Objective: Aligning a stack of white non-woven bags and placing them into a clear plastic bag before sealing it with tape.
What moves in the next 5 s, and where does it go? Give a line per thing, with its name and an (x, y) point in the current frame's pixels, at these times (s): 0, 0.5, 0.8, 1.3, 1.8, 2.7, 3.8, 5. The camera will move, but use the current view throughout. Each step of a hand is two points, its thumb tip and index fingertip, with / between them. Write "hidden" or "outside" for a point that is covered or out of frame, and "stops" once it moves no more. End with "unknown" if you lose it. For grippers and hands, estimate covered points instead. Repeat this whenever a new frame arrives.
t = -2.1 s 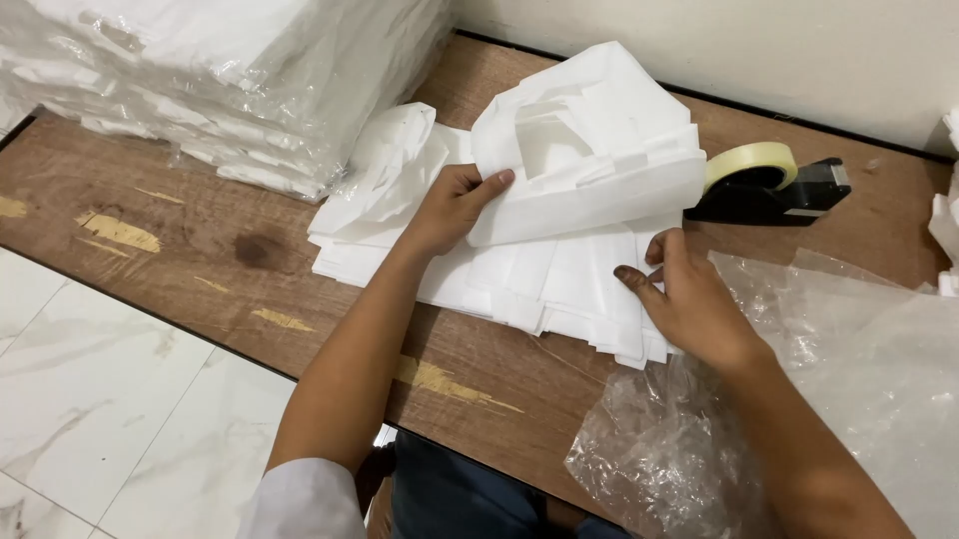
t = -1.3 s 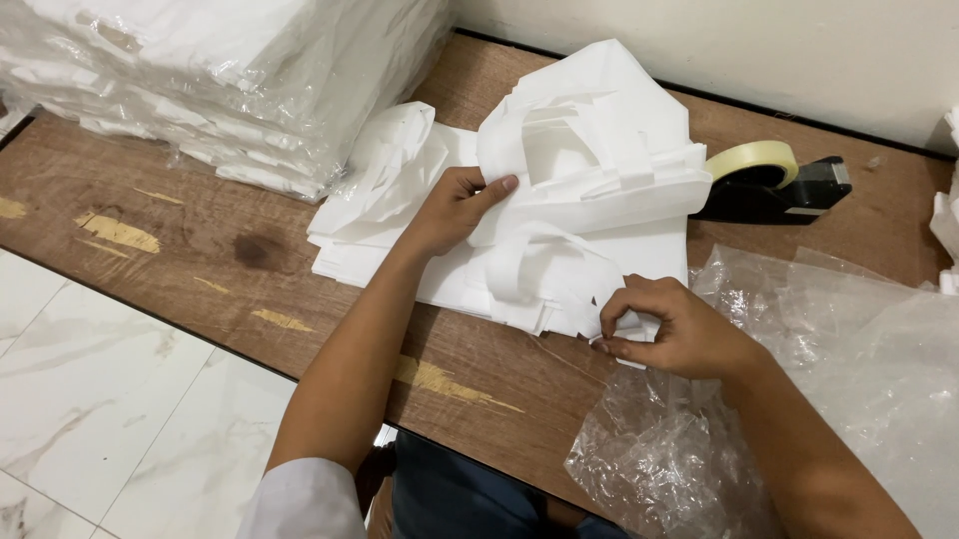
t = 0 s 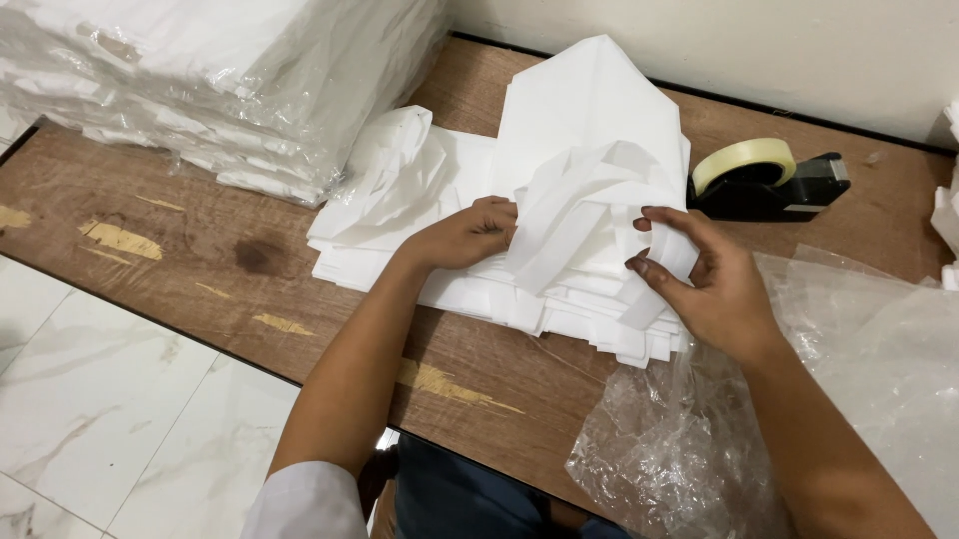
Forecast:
left hand: (527, 239)/(530, 253) (540, 283)/(538, 256) (526, 248)/(527, 250) (513, 195)/(502, 225) (498, 179)/(505, 186) (506, 211)/(513, 211) (539, 200)/(518, 230) (535, 181)/(533, 197)
right hand: (640, 277)/(646, 220) (630, 269)/(644, 212) (640, 255)/(679, 191) (647, 277)/(654, 274) (576, 311)/(592, 258) (573, 306)/(582, 258) (645, 240)/(693, 196) (659, 283)/(663, 281)

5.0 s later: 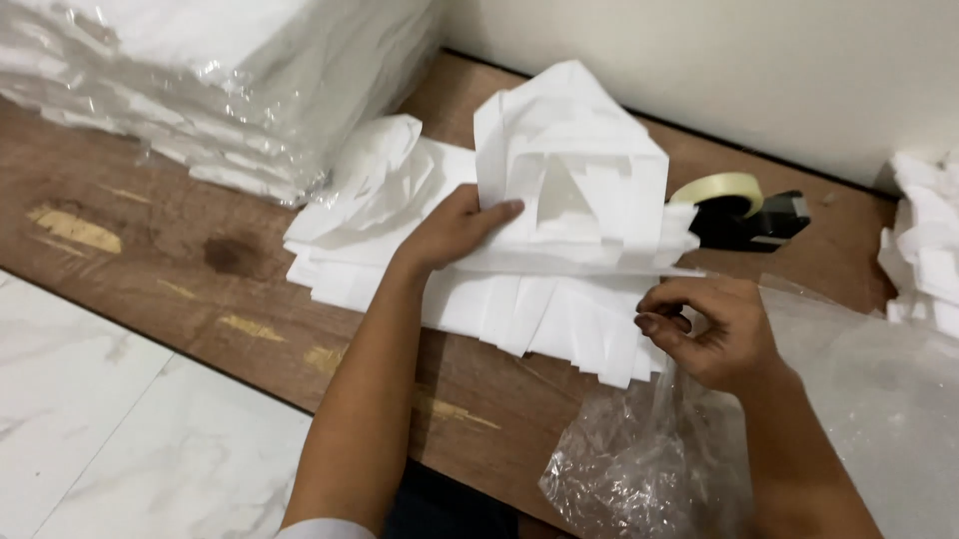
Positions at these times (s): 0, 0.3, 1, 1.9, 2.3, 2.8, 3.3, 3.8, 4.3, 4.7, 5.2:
thick stack of white non-woven bags: (569, 214) (560, 223) (566, 222) (572, 220) (570, 219) (573, 223) (573, 228) (574, 232) (566, 237) stops
left hand: (520, 208)/(517, 223) (502, 211)/(504, 218) (502, 212)/(508, 209) (534, 263)/(488, 269) (546, 362)/(556, 275) (534, 317)/(533, 251) (505, 325)/(488, 287) (512, 341)/(489, 262) (502, 357)/(483, 267) (483, 393)/(486, 272) (480, 380)/(485, 296)
right hand: (639, 314)/(643, 312) (589, 331)/(606, 289) (559, 342)/(582, 277) (642, 277)/(700, 224) (628, 282)/(673, 231) (665, 273)/(666, 251) (641, 311)/(642, 265) (639, 320)/(637, 283) (623, 419)/(621, 309) (617, 422)/(620, 312) (644, 393)/(617, 308)

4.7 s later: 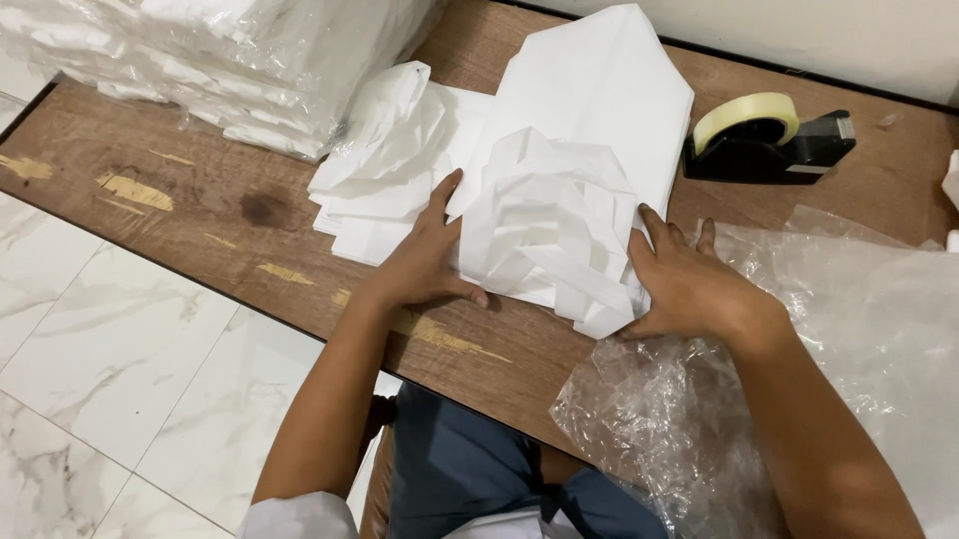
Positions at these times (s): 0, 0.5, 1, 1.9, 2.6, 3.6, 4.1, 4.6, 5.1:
left hand: (490, 317)/(492, 202) (488, 305)/(492, 225) (487, 300)/(489, 216) (483, 285)/(495, 217) (477, 294)/(487, 215) (477, 280)/(477, 232) (473, 277)/(485, 241) (469, 272)/(485, 254) (467, 272)/(482, 244)
right hand: (624, 347)/(632, 240) (653, 319)/(628, 236) (626, 330)/(639, 240) (637, 317)/(628, 238) (634, 329)/(639, 238) (628, 316)/(650, 231) (619, 332)/(626, 225) (582, 391)/(551, 254) (624, 357)/(532, 360)

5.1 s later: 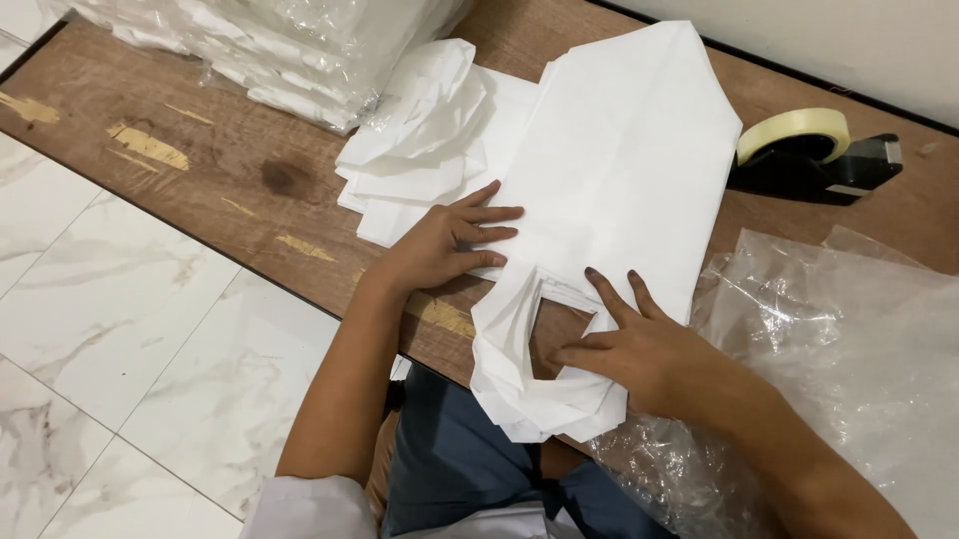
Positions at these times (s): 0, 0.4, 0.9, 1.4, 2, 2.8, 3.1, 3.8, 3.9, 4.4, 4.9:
thick stack of white non-woven bags: (614, 177) (617, 175) (616, 170) (621, 172) (617, 165) (630, 174) (630, 174) (639, 175) (642, 173) (645, 182) (743, 163)
left hand: (501, 263)/(519, 235) (509, 267)/(520, 236) (519, 294)/(520, 238) (536, 244)/(504, 242) (539, 240)/(509, 242) (546, 246)/(518, 244) (547, 248)/(516, 235) (519, 214)/(517, 186) (519, 208)/(520, 184) (511, 216)/(522, 185) (522, 200)/(528, 150)
right hand: (655, 362)/(559, 358) (625, 356)/(613, 304) (645, 261)/(667, 203) (648, 255)/(666, 210) (641, 255)/(691, 200) (637, 269)/(706, 185) (639, 259)/(709, 171) (671, 251)/(724, 181) (677, 249)/(730, 182) (712, 235)/(755, 163) (855, 214)/(892, 150)

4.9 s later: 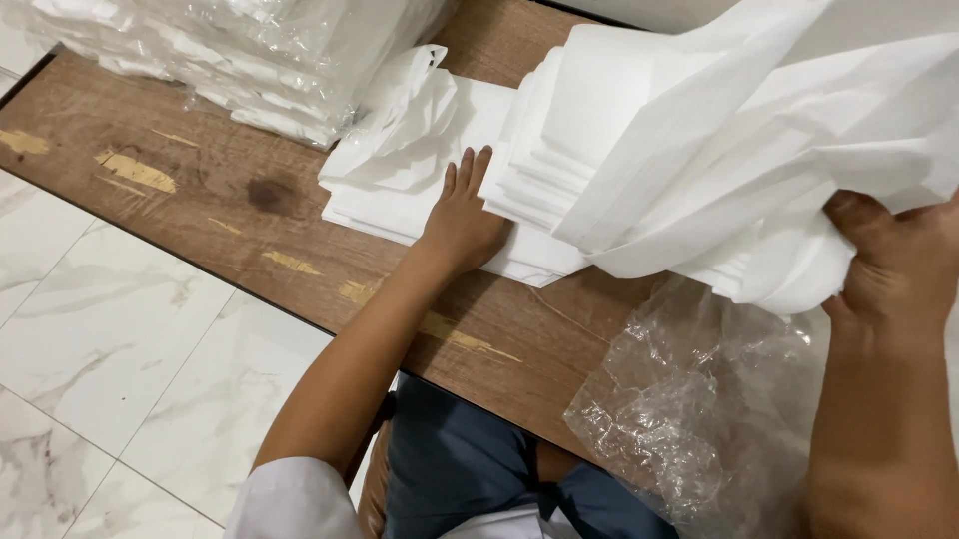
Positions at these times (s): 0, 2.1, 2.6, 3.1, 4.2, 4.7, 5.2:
thick stack of white non-woven bags: (712, 157) hidden hidden outside (511, 138) (497, 153) (499, 166)
left hand: (504, 204)/(508, 155) (465, 187)/(420, 132) (460, 187)/(425, 149) (466, 187)/(430, 147) (426, 185)/(411, 146) (312, 159)/(352, 151) (407, 173)/(357, 142)

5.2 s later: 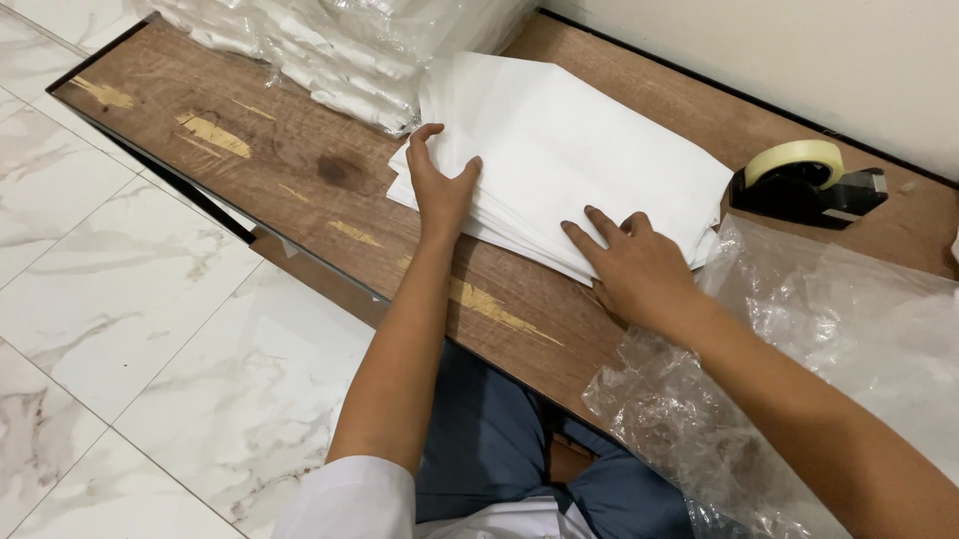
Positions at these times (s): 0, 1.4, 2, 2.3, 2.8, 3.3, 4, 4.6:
thick stack of white non-woven bags: (569, 162) (571, 177) (596, 210) (596, 208) (598, 206) (596, 204) (595, 202) (602, 201)
thin stack of white non-woven bags: (502, 240) (505, 239) (533, 274) (535, 275) (537, 274) (524, 267) (520, 268) (487, 251)
clear plastic bag: (854, 352) (854, 352) (854, 352) (854, 352) (854, 352) (854, 352) (854, 352) (873, 408)
left hand: (477, 162)/(438, 128) (434, 132)/(430, 161) (479, 188)/(462, 212) (470, 193)/(458, 197) (469, 196)/(455, 202) (430, 195)/(441, 200) (445, 207)/(441, 206) (594, 282)/(594, 261)
right hand: (605, 289)/(577, 229) (650, 220)/(703, 159) (693, 239)/(721, 171) (703, 230)/(738, 169) (716, 249)/(730, 249) (704, 252)/(722, 236) (703, 247)/(720, 229) (781, 228)/(816, 253)

